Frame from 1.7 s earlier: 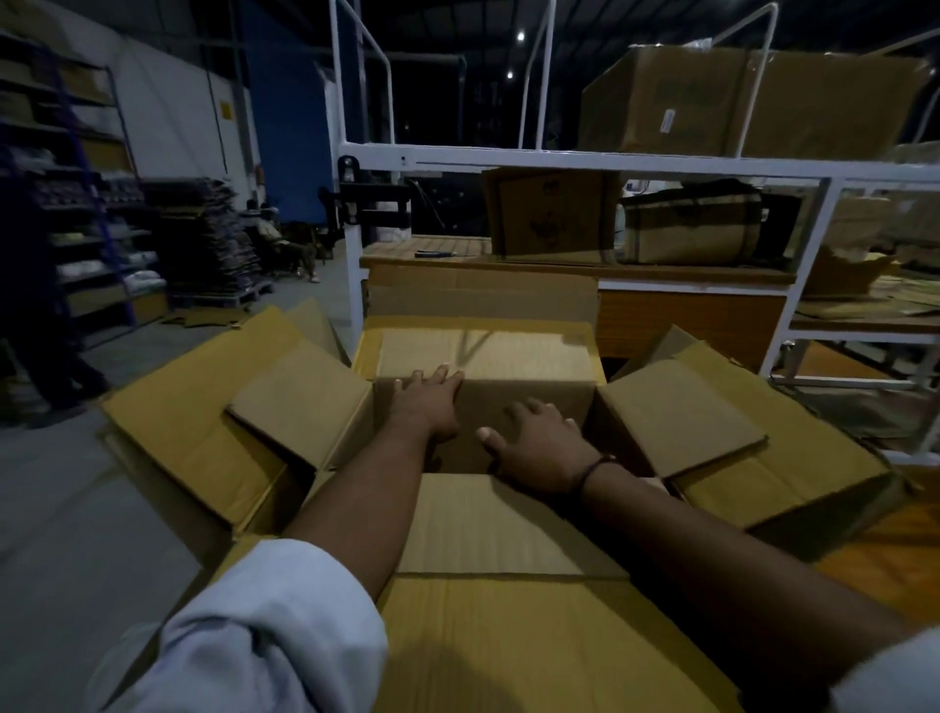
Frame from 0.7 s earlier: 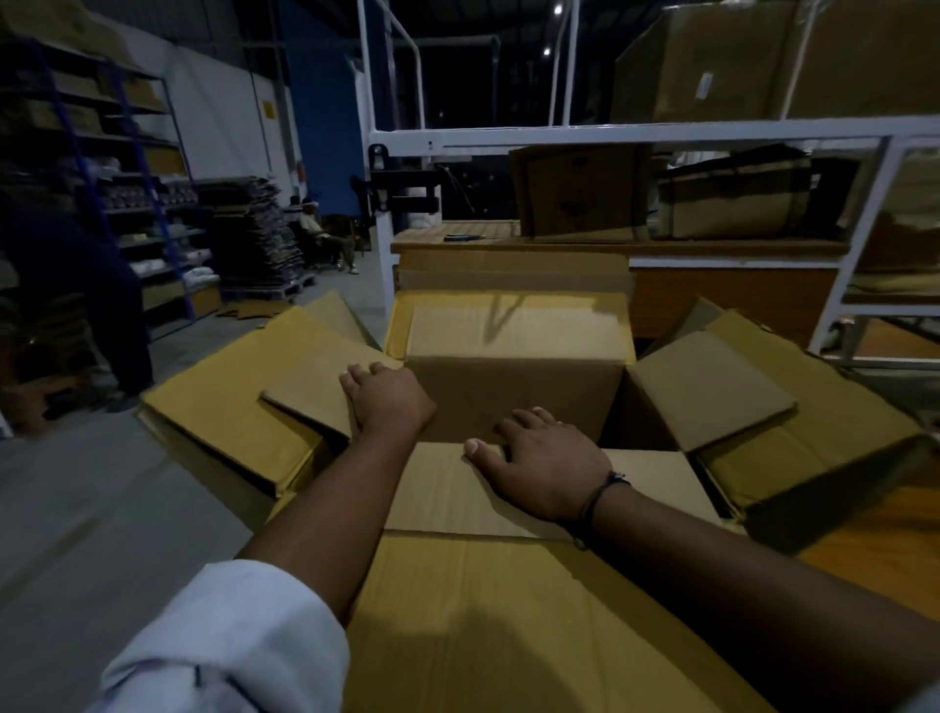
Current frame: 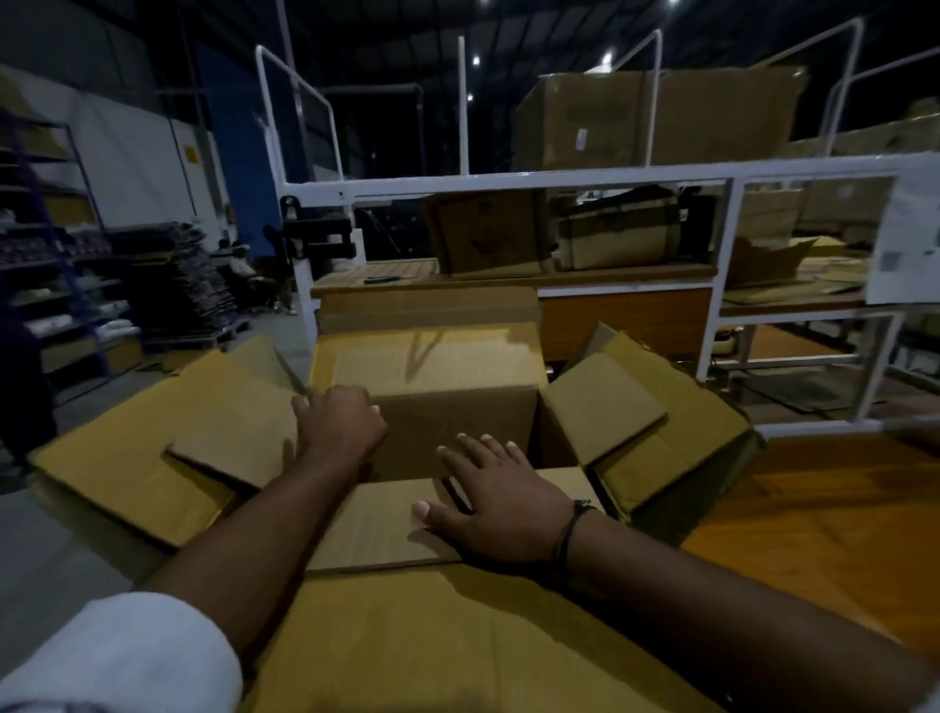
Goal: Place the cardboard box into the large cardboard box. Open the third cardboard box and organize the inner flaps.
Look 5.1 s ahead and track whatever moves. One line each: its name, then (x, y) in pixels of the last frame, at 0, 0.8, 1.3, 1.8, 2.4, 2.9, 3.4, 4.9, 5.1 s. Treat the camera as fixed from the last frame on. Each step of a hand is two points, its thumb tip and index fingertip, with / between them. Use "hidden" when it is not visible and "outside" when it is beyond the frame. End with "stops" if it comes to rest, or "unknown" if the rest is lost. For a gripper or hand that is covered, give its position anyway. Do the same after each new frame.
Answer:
left hand: (371, 406)/(360, 418) (627, 312)/(612, 320) (788, 331)/(770, 331) outside/(926, 398) outside outside outside outside/(897, 360) (920, 422)/(864, 401)
right hand: (421, 502)/(441, 443) (678, 353)/(691, 311) (839, 379)/(853, 345) outside outside outside outside outside outside

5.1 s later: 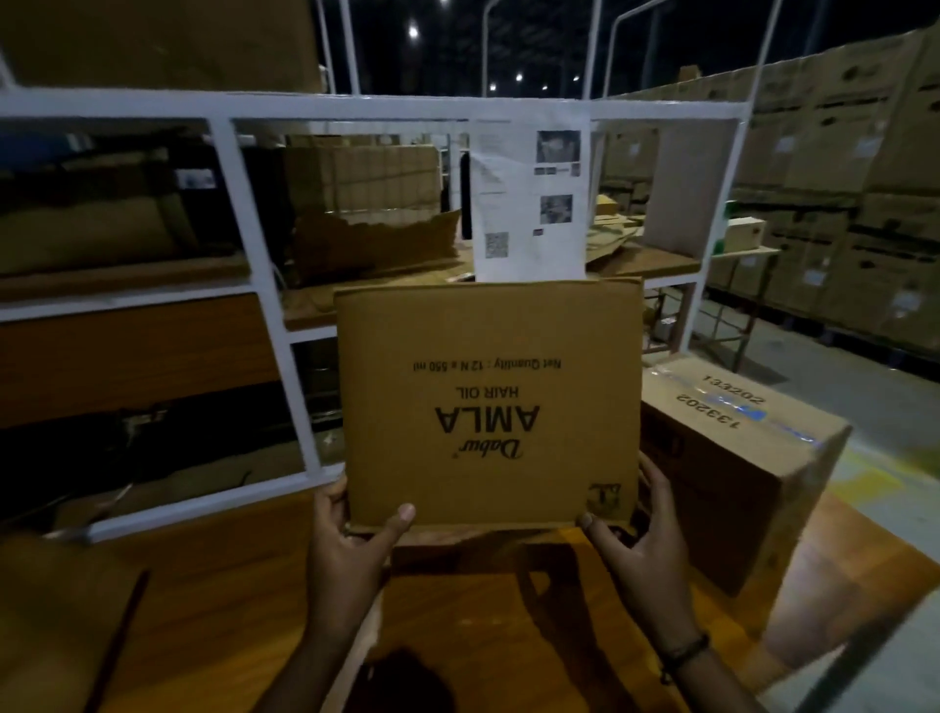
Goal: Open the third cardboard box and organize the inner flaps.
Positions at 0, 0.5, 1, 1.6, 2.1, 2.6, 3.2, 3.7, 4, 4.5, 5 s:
Dabur Amla cardboard box: (491, 404) (424, 465) (411, 527) (384, 541) (365, 508) (361, 512) (360, 535) (370, 535) (361, 538) stops
left hand: (408, 508)/(362, 475) (349, 601)/(276, 566) (298, 596)/(201, 548) (262, 521)/(187, 488) (319, 493)/(296, 471) (357, 463)/(320, 462) (388, 465)/(378, 445) (474, 480)/(502, 437) (479, 479)/(503, 444) (483, 478)/(498, 449) (437, 465)/(414, 418)
right hand: (578, 514)/(632, 452) (538, 564)/(569, 487) (546, 543)/(572, 469) (494, 462)/(496, 447) (409, 495)/(436, 443) (416, 467)/(425, 432) (409, 470)/(419, 452) (543, 404)/(542, 382) (510, 446)/(509, 468) (511, 447)/(507, 483) (501, 439)/(496, 437)

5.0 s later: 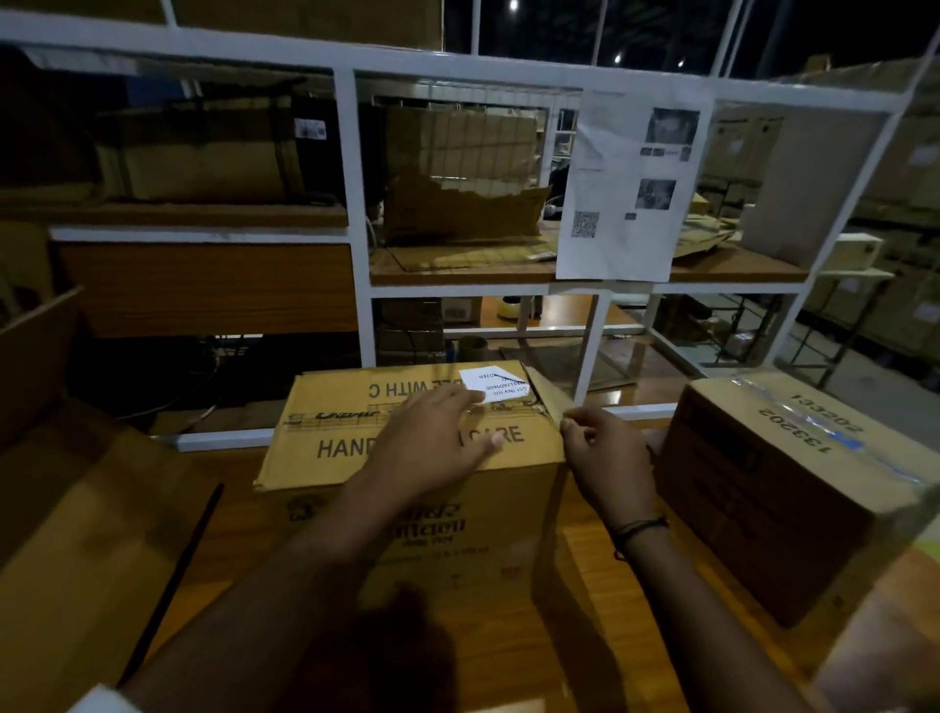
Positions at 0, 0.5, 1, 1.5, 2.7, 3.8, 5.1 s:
Dabur Amla cardboard box: (421, 482) (424, 485) (427, 482) (429, 481) (428, 473) (435, 467) (439, 483)
left hand: (504, 431)/(485, 384) (415, 468)/(401, 355) (417, 481)/(418, 487) (401, 516)/(406, 471) (392, 511)/(389, 467) (291, 434)/(276, 440) (378, 376)/(390, 342)
right hand: (568, 418)/(562, 416) (448, 449)/(461, 358) (466, 491)/(457, 487) (425, 502)/(419, 474) (406, 504)/(394, 477) (404, 498)/(392, 470) (401, 530)/(385, 520)

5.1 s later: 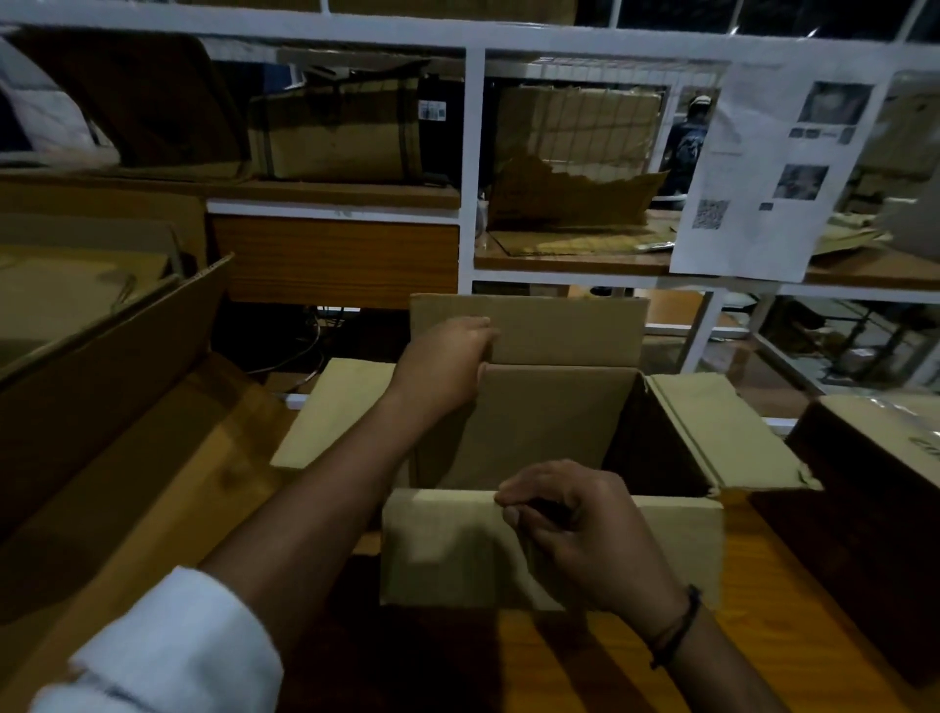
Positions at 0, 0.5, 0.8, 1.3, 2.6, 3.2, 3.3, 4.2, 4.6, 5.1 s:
Dabur Amla cardboard box: (546, 470) (531, 481) (526, 481) (525, 482) (529, 482) (527, 455) (525, 456) (532, 450) stops
left hand: (487, 359)/(500, 326) (479, 382)/(491, 366) (472, 371)/(488, 355) (459, 370)/(477, 352) (508, 437)/(502, 434) (499, 436)/(497, 434) (473, 428)/(473, 416) (436, 455)/(422, 432) (468, 502)/(432, 433) (454, 485)/(433, 419)
right hand: (511, 511)/(497, 499) (536, 383)/(528, 367) (510, 372)/(504, 362) (558, 372)/(549, 357) (556, 474)/(552, 457) (533, 488)/(539, 441) (525, 544)/(542, 452) (602, 447)/(602, 409) (597, 478)/(617, 429) (588, 475)/(612, 410)

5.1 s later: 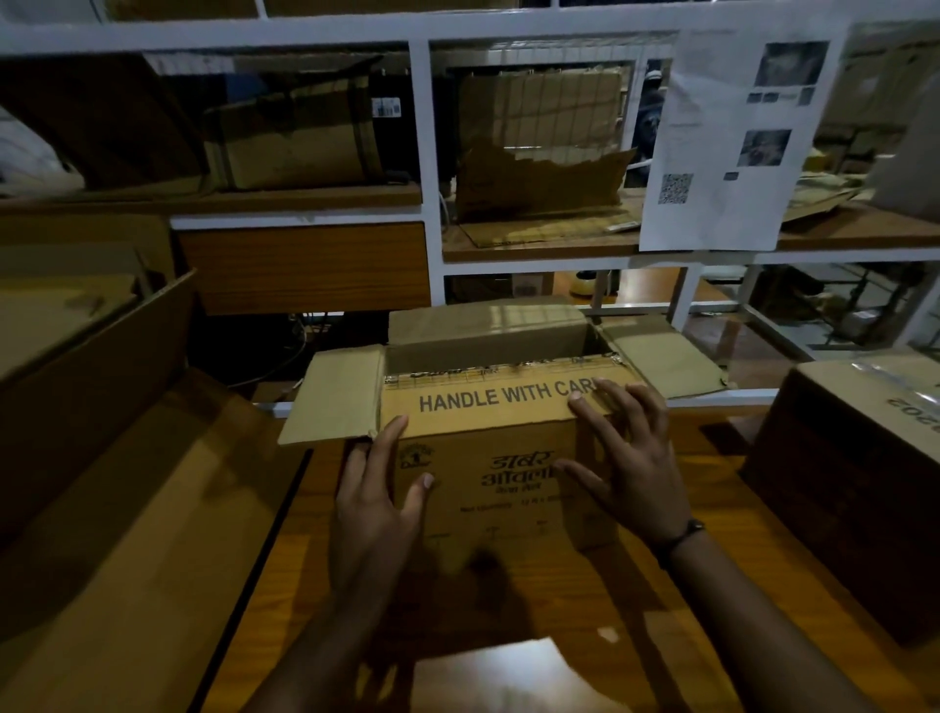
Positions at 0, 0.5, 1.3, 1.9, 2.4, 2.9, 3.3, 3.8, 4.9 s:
Dabur Amla cardboard box: (502, 437) (489, 425) (362, 183) outside outside outside outside outside outside
left hand: (427, 481)/(399, 417) (403, 460)/(377, 383) (179, 148)/outside unknown
right hand: (562, 461)/(580, 395) (547, 437)/(570, 370) (476, 161)/outside outside outside outside outside outside outside

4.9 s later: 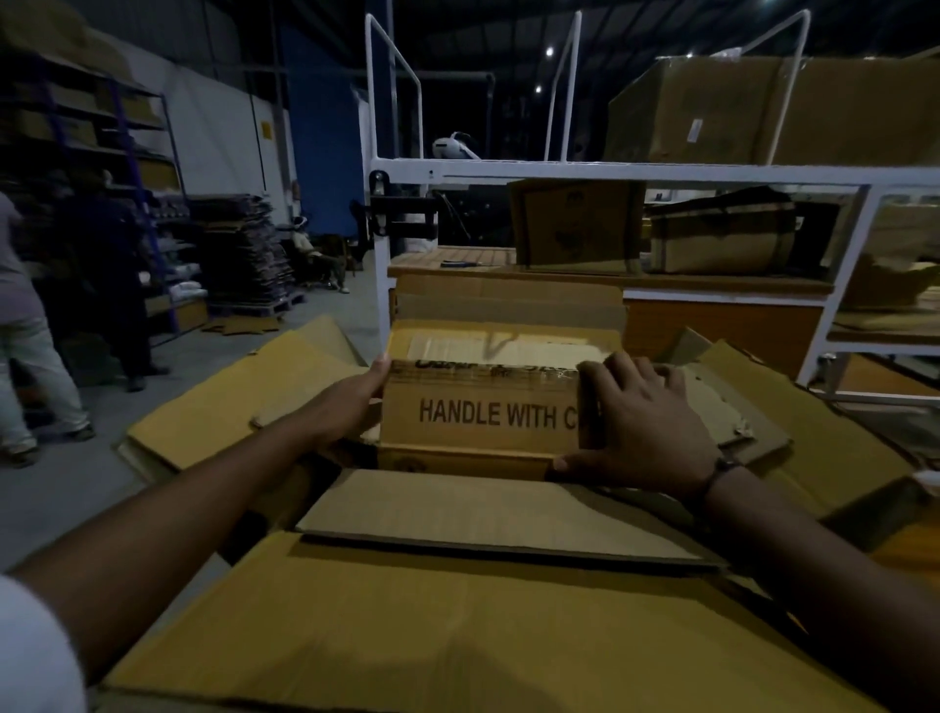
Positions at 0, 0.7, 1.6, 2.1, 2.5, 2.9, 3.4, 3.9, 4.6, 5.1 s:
Dabur Amla cardboard box: (507, 426) (511, 447) (512, 436) (508, 446) (509, 446) (508, 446) (509, 443) (509, 443) (504, 444) (500, 442)
left hand: (393, 352)/(419, 385) (442, 450)/(434, 432) (518, 394)/(511, 370) (528, 424)/(515, 360) (521, 426)/(514, 362) (521, 426)/(511, 362) (513, 423)/(509, 361) (504, 416)/(503, 360) (494, 401)/(501, 369) (432, 409)/(410, 394)
right hand: (556, 460)/(578, 367) (550, 519)/(531, 471) (518, 391)/(522, 374) (517, 413)/(523, 362) (517, 420)/(521, 366) (517, 416)/(521, 366) (549, 399)/(557, 376) (617, 402)/(626, 412) (471, 450)/(484, 482) (470, 446)/(489, 481)

